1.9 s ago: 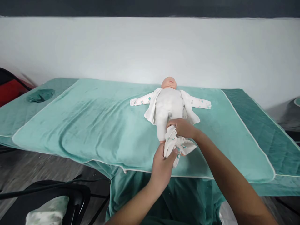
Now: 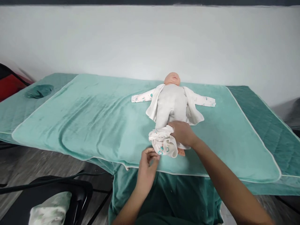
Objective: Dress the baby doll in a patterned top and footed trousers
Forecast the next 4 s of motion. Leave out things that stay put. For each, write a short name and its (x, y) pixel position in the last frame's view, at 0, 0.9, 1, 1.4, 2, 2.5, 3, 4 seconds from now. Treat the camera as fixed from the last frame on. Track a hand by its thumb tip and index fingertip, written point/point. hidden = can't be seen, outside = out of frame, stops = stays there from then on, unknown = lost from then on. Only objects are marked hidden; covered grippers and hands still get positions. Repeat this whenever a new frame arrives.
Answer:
patterned white baby trousers: (165, 142) (170, 145) (168, 144) (166, 137) (166, 138) (168, 132) (169, 133) (169, 135)
left hand: (159, 154)/(154, 149) (154, 140)/(153, 141) (153, 136)/(152, 137) (152, 126)/(152, 127) (158, 136)/(156, 144) (154, 126)/(155, 130) (152, 124)/(153, 127) (152, 106)/(151, 107)
right hand: (169, 132)/(170, 132) (173, 135)/(174, 133) (173, 135)/(174, 132) (172, 128)/(172, 128) (169, 131)/(171, 127) (173, 126)/(175, 126) (170, 126)/(174, 125) (183, 114)/(184, 118)

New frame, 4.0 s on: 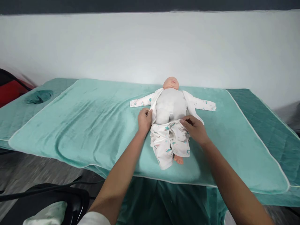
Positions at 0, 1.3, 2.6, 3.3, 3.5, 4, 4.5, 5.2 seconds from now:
patterned white baby trousers: (169, 142) (169, 144) (169, 144) (169, 146) (169, 142) (168, 133) stops
left hand: (150, 111)/(150, 113) (137, 105)/(135, 107) (156, 118)/(155, 120) (158, 130)/(156, 132) (157, 121)/(155, 124) (155, 103)/(154, 105) (159, 107)/(156, 110) (159, 108)/(157, 111)
right hand: (182, 120)/(183, 123) (207, 110)/(209, 110) (188, 119)/(189, 124) (184, 128)/(186, 130) (185, 122)/(187, 124) (184, 103)/(186, 106) (183, 113)/(185, 111) (182, 112)/(180, 116)

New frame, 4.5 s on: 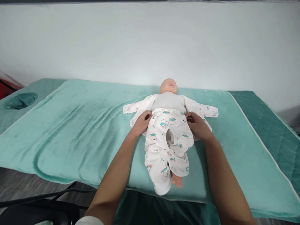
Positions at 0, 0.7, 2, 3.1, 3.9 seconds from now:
left hand: (155, 116)/(152, 118) (155, 116)/(153, 119) (151, 115)/(152, 111) (156, 116)/(155, 114) (157, 118)/(158, 114)
right hand: (183, 122)/(185, 119) (181, 121)/(179, 124) (180, 121)/(181, 117) (178, 120)/(180, 116) (177, 123)/(176, 116)

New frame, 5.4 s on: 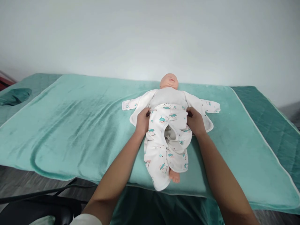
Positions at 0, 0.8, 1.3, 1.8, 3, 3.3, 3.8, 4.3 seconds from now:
patterned white baby trousers: (166, 141) (165, 142) (166, 136) (167, 132) (167, 127) (167, 128) (168, 127) (170, 125)
left hand: (152, 114)/(155, 114) (159, 108)/(160, 107) (159, 94)/(157, 97) (161, 92)/(159, 95) (158, 97)/(163, 93) (154, 105)/(158, 97) (151, 109)/(155, 107) unknown
right hand: (185, 116)/(185, 115) (181, 114)/(183, 111) (179, 99)/(183, 103) (178, 97)/(179, 99) (180, 103)/(177, 96) (184, 107)/(182, 105) (181, 112)/(178, 108) (181, 110)/(180, 106)

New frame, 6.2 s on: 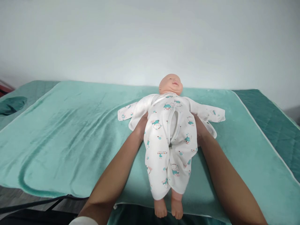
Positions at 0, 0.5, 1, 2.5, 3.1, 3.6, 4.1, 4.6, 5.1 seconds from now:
left hand: (158, 113)/(161, 112) (157, 112)/(160, 113) (157, 114)/(160, 111) (157, 98)/(157, 101) (154, 96)/(153, 99) (155, 98)/(160, 98) (151, 113)/(155, 105) (143, 135)/(148, 129) (143, 136)/(148, 133)
right hand: (181, 118)/(180, 116) (182, 117)/(182, 115) (182, 117)/(180, 111) (182, 100)/(181, 101) (179, 97)/(182, 100) (178, 98)/(176, 98) (185, 115)/(182, 105) (188, 178)/(185, 166) (167, 189)/(162, 191)

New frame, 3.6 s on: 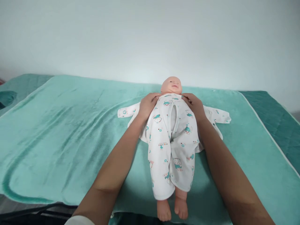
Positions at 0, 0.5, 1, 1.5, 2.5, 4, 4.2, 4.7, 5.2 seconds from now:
patterned white baby trousers: (172, 142) (172, 142) (172, 150) (171, 153) (168, 155) (173, 145) (173, 150) (172, 151) (171, 156)
left hand: (157, 98)/(162, 97) (153, 114)/(157, 105) (143, 138)/(149, 131) (143, 138)/(149, 135) (143, 137)/(148, 134) (143, 140)/(151, 139) stops
right hand: (183, 98)/(180, 98) (190, 117)/(187, 106) (194, 190)/(191, 176) (171, 202)/(164, 204) (155, 219)/outside (191, 194)/(190, 185) (187, 201)/(190, 192) (185, 199)/(177, 189) (185, 214)/(176, 208)

